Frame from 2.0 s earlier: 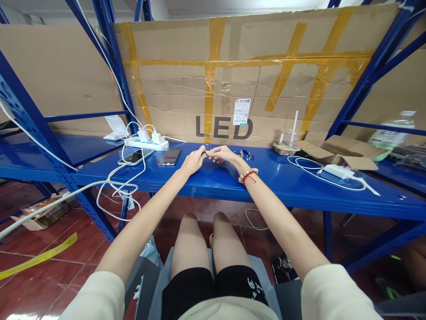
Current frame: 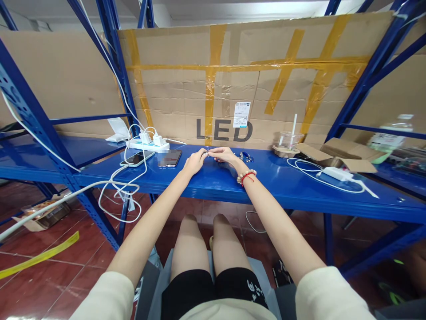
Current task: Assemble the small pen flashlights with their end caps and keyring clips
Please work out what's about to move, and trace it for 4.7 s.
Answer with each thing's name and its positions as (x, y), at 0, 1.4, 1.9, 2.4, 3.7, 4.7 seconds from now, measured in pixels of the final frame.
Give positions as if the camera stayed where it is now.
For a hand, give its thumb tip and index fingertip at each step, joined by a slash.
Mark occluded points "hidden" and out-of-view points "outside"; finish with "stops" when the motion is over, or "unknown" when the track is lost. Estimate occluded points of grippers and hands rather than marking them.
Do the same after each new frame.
small dark pen flashlight: (206, 154) (206, 154) (212, 152) (215, 149) (212, 152) (212, 153)
left hand: (207, 153)/(209, 154) (206, 156)/(207, 153) (211, 154)/(211, 146) (214, 149)/(216, 142) (212, 152)/(215, 151) (215, 151)/(216, 157)
right hand: (207, 154)/(208, 152) (208, 151)/(204, 153) (212, 148)/(209, 148) (217, 145)/(214, 144) (212, 149)/(214, 152) (213, 150)/(213, 151)

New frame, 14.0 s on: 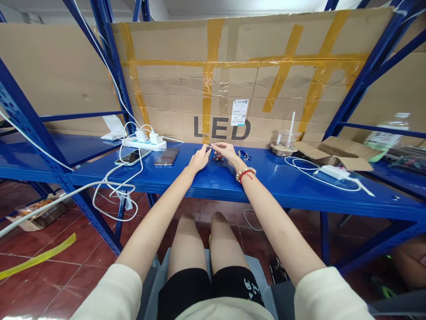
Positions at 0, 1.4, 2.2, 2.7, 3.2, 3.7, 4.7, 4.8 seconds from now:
right hand: (210, 145)/(212, 146) (209, 146)/(208, 147) (210, 152)/(209, 150) (213, 147)/(210, 145) (212, 149)/(211, 148) (212, 151)/(218, 154) (209, 154)/(215, 158) (209, 153)/(215, 158)

